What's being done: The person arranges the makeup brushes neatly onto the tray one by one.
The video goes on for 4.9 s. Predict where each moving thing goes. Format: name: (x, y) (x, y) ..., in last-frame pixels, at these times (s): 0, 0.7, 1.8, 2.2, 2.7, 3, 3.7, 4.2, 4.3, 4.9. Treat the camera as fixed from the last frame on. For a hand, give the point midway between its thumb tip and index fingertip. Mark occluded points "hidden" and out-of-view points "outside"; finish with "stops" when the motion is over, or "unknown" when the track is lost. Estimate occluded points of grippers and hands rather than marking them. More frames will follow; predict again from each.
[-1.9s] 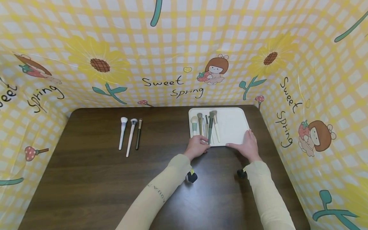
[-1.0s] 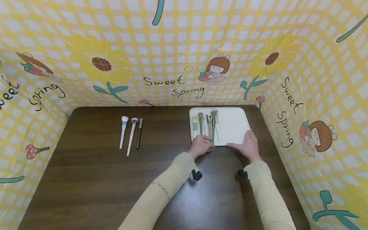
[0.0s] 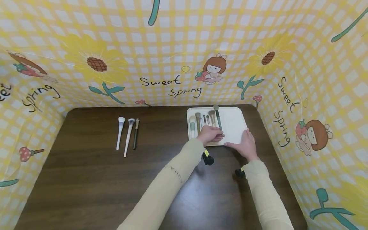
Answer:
left hand: (216, 131) (221, 128) (218, 135) (218, 136) (217, 135) (215, 131) (208, 120) (198, 129) (196, 130) (192, 133)

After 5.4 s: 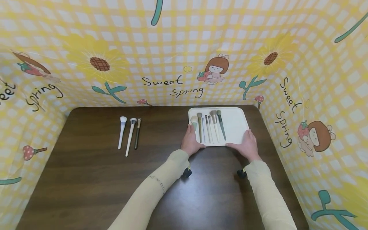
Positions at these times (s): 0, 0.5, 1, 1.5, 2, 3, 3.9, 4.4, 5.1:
slim black makeup brush: (137, 134) (137, 134) (137, 134) (137, 134) (137, 134) (142, 133) (157, 125) (169, 123) (193, 126)
left hand: (192, 134) (190, 135) (176, 131) (152, 133) (134, 135) (135, 143) (147, 136) (160, 134) (183, 138)
right hand: (230, 136) (230, 136) (230, 136) (230, 136) (230, 136) (230, 136) (231, 136) (230, 133) (206, 128)

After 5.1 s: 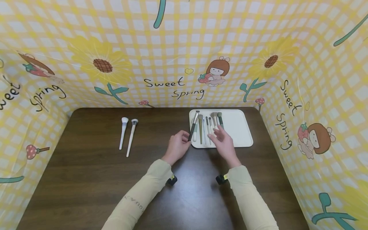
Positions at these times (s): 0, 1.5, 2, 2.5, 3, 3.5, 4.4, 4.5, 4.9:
slim black makeup brush: (193, 127) (209, 133) (218, 133) (222, 133) (227, 131) (231, 127) (229, 127) stops
left hand: (184, 139) (193, 138) stops
right hand: (206, 129) (201, 137) (209, 136) (213, 136) (219, 133) (224, 130) stops

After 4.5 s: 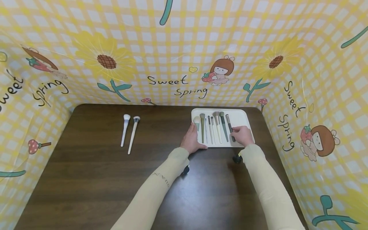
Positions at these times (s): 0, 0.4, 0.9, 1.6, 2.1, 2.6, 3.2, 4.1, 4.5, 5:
right hand: (225, 131) (224, 132) (224, 132) (233, 127) (236, 133) (234, 138) stops

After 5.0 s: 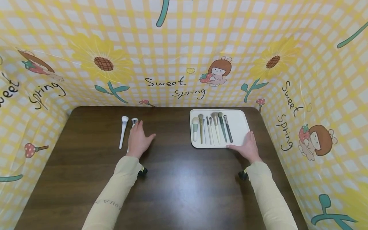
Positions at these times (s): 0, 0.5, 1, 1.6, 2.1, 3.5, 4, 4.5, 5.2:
long white makeup brush with dark-based bristles: (133, 125) (133, 125) (133, 125) (130, 138) (134, 136) (154, 130) (168, 130) (175, 129) (186, 125)
left hand: (142, 127) (129, 132) (125, 139) (124, 142) (128, 141) (146, 138) (159, 138) (167, 138) (176, 137)

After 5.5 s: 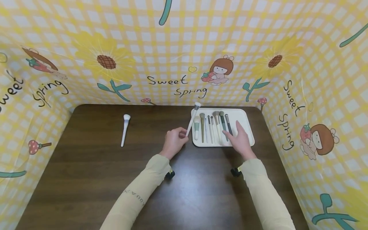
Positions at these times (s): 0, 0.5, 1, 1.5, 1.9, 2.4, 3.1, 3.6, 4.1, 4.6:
long white makeup brush with dark-based bristles: (191, 123) (199, 121) (204, 125) (210, 125) (215, 127) (226, 128) (235, 125) (238, 128) (236, 129) (235, 129)
left hand: (181, 134) (190, 134) (194, 138) (195, 135) stops
right hand: (224, 126) (201, 127) (197, 128) (203, 128) (208, 130) (218, 131) (229, 130) stops

